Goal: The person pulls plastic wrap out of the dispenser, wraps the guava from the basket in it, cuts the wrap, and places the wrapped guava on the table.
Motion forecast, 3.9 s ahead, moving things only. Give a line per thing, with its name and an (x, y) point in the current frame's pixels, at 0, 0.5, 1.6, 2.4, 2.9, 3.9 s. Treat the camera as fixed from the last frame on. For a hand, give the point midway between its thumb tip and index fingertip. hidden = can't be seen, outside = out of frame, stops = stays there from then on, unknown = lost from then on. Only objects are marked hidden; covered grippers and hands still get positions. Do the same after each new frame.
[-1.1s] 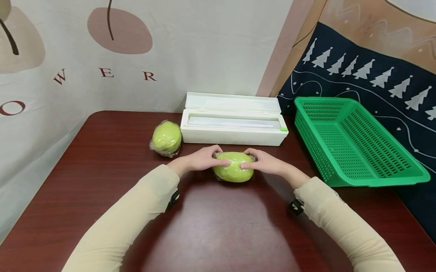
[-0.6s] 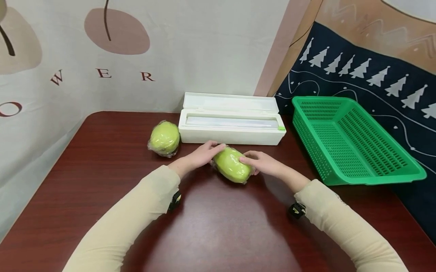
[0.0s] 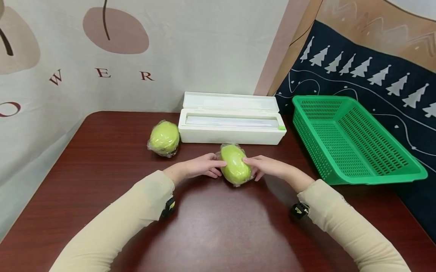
plastic-wrapped green guava: (235, 164) (235, 163) (198, 150) (151, 129) (123, 141) (129, 156)
left hand: (217, 162) (219, 159) (182, 143) (133, 122) (107, 135) unknown
right hand: (237, 164) (238, 159) (203, 145) (157, 127) (126, 142) (148, 164)

